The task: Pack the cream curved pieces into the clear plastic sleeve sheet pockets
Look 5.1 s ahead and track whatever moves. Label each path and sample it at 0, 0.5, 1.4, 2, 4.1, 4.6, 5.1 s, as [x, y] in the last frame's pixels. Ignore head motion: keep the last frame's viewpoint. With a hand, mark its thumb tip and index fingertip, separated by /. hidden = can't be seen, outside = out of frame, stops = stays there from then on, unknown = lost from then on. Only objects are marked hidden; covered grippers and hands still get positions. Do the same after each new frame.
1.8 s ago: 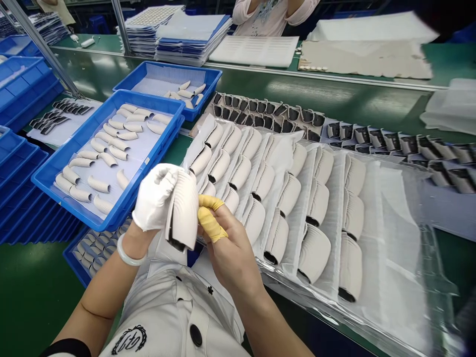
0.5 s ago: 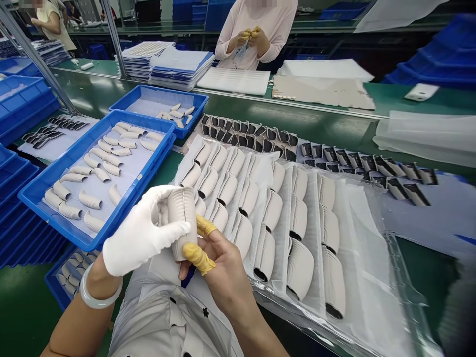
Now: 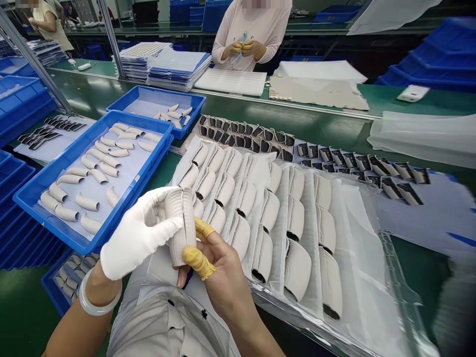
cream ribbed curved piece: [181, 226] [185, 224] [191, 225] [191, 247] hidden hidden hidden
cream ribbed curved piece: [87, 202] [87, 202] [87, 202] [87, 202] [87, 202] [92, 204] [117, 214]
left hand: [182, 215]/[176, 190] [180, 226]/[181, 188] [185, 232]/[186, 191] [181, 216]/[178, 217] [70, 180]/[70, 184] [91, 183]/[86, 194] [106, 184]/[111, 195]
right hand: [182, 244]/[177, 217] [188, 246]/[180, 215] [196, 247]/[186, 215] [203, 269]/[181, 234] unknown

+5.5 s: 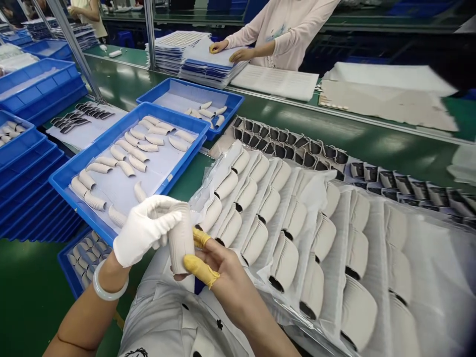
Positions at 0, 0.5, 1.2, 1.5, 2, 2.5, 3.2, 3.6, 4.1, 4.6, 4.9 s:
cream ribbed curved piece: [179, 239] [190, 250] [204, 249] [211, 243] [212, 238] [214, 241] [213, 242] [214, 242] [214, 243] [219, 250] [213, 246]
cream curved piece with black lining: [190, 234] [205, 244] hidden hidden hidden hidden hidden hidden hidden hidden hidden
left hand: [181, 211]/[177, 206] [178, 198]/[191, 207] [197, 200]/[198, 204] [207, 216]/[206, 197] [214, 208]/[211, 197] [204, 196]/[207, 199] [207, 195]/[209, 200] [210, 204]/[214, 203] [212, 205]/[216, 208] [217, 208]/[219, 207] [209, 210]/[210, 214]
right hand: [181, 253]/[174, 227] [198, 271]/[180, 236] [225, 264]/[204, 269] [232, 252]/[206, 257] [235, 248]/[206, 241] [239, 245]/[209, 248] [234, 250]/[206, 248] [237, 254]/[204, 236] [233, 259]/[206, 228] [247, 262]/[210, 252] [229, 263]/[213, 227]

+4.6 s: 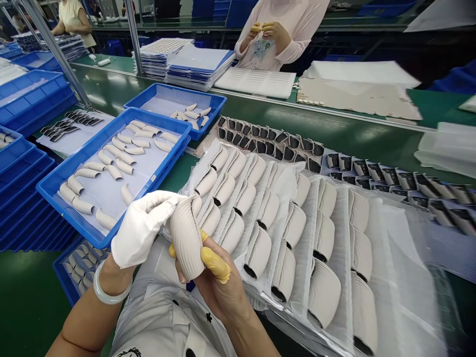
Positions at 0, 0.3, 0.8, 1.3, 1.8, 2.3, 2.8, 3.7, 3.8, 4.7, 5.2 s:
cream ribbed curved piece: [186, 238] [183, 235] [185, 234] [180, 235] [186, 236] [198, 225] [203, 242] [200, 224] [203, 222] [213, 222] [204, 236]
left hand: [178, 199]/[184, 199] [176, 203]/[176, 206] [176, 203]/[182, 199] [176, 203]/[175, 206] [178, 200]/[185, 200] [205, 239]/[195, 192] [204, 198]/[189, 198] [196, 199]/[193, 197] [208, 221]/[199, 196] [214, 231]/[212, 188] [208, 203]/[205, 201]
right hand: [203, 244]/[177, 240] [190, 248]/[182, 218] [201, 244]/[179, 228] [187, 249]/[183, 219] [200, 247]/[180, 231] [205, 231]/[202, 248] [201, 242]/[185, 237] [216, 233]/[194, 219] [220, 232]/[197, 218] [229, 240]/[212, 214] [202, 251]/[200, 222]

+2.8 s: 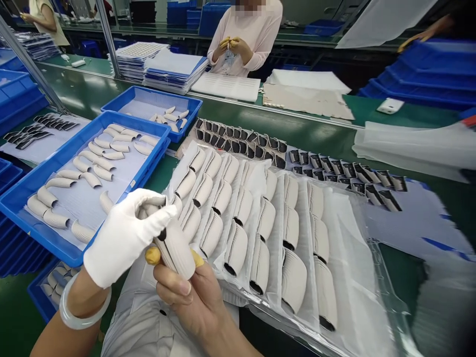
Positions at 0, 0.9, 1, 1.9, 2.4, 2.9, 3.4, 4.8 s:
cream ribbed curved piece: [177, 248] [176, 229] [178, 227] [187, 225] [180, 241] [190, 236] [212, 238] [360, 213]
left hand: [176, 203]/[164, 203] [170, 203]/[169, 201] [183, 226]/[175, 199] [189, 234]/[185, 191] [183, 207]/[179, 204] [188, 203]/[175, 213] [200, 199]/[190, 198] [351, 184]/[348, 181]
right hand: [175, 249]/[159, 245] [190, 237]/[170, 224] [193, 235]/[173, 222] [202, 243]/[188, 217] [177, 257]/[177, 226] [224, 246]/[210, 253] [240, 258]/[239, 263] [358, 233]/[341, 223]

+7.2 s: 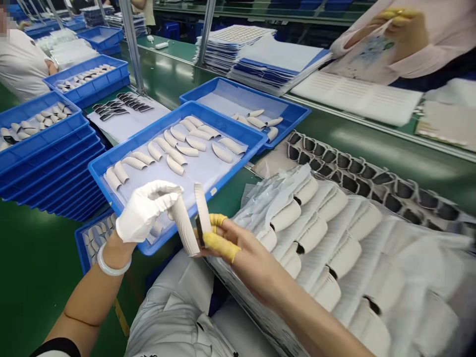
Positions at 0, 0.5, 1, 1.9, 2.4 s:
cream ribbed curved piece: [185, 226] [215, 266] [243, 298] [287, 322] outside
cream curved piece with black lining: [202, 211] [221, 252] [250, 287] [272, 299] [297, 345]
left hand: [180, 194]/[178, 192] [212, 233]/[204, 218] [215, 233]/[223, 236] [257, 252]/[256, 249] [288, 285]/[293, 292]
right hand: [200, 232]/[194, 227] [220, 284]/[202, 250] [254, 332]/[212, 271] [249, 333]/[235, 279] [301, 293]/[271, 332]

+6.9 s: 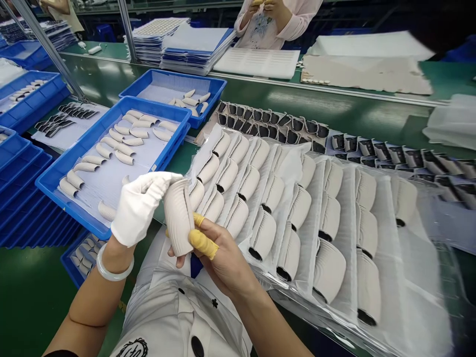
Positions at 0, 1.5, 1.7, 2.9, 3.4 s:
left hand: [166, 178]/[178, 179] [168, 179]/[169, 187] [175, 179]/[169, 193] [193, 206]/[180, 184] [175, 195]/[176, 186]
right hand: [188, 230]/[171, 224] [188, 229]/[174, 241] [180, 234]/[169, 218] [188, 221]/[180, 228] [197, 223]/[173, 231]

